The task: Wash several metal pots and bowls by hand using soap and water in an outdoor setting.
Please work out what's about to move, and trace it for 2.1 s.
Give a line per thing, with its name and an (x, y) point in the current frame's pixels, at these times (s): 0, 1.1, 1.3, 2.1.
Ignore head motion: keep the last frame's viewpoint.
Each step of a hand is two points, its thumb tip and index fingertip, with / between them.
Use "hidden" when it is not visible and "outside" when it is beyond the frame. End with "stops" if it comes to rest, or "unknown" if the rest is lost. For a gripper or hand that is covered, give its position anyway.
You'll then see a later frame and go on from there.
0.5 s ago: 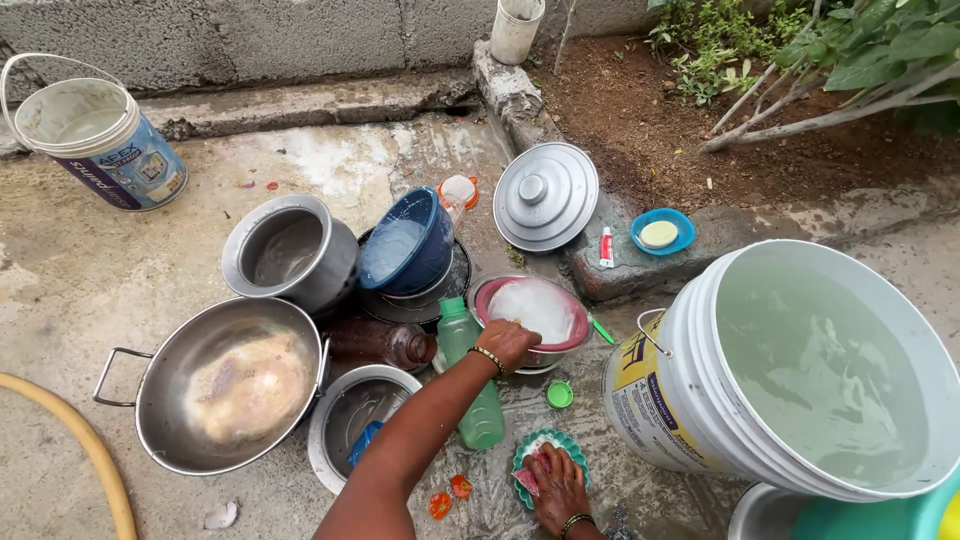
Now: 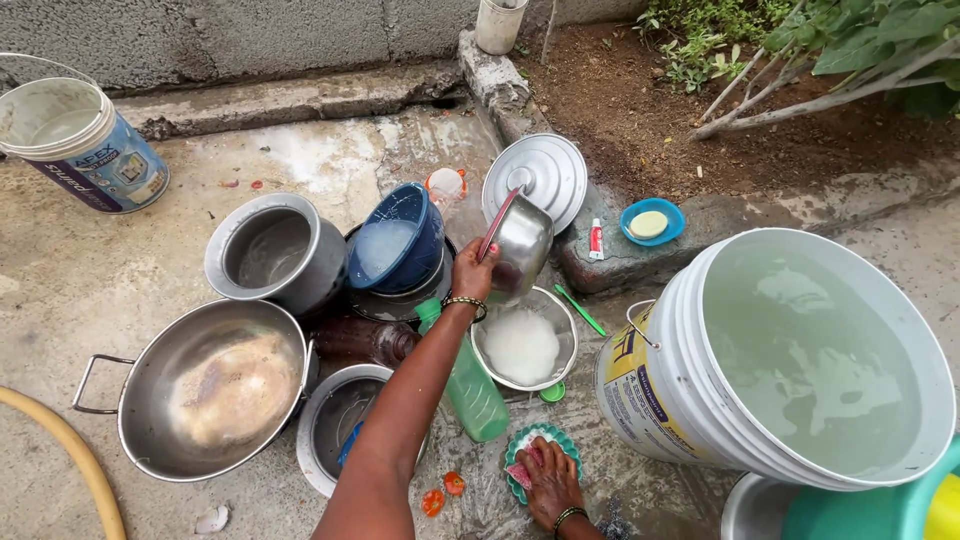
pink bowl nested in steel bowl: (514, 245) (520, 326) stops
pink scrubbing cloth: (521, 471) (519, 474) (520, 470) (550, 365)
small translucent cup: hidden hidden (438, 346) (467, 333)
green plastic bottle: (466, 376) (452, 390) (442, 425) (442, 425)
left hand: (502, 246)/(499, 253) (474, 372)/(481, 345) (461, 383)/(460, 356) (477, 326)/(477, 323)
right hand: (528, 488)/(518, 458) (533, 477)/(524, 459) (526, 473)/(525, 456) (573, 369)/(552, 355)

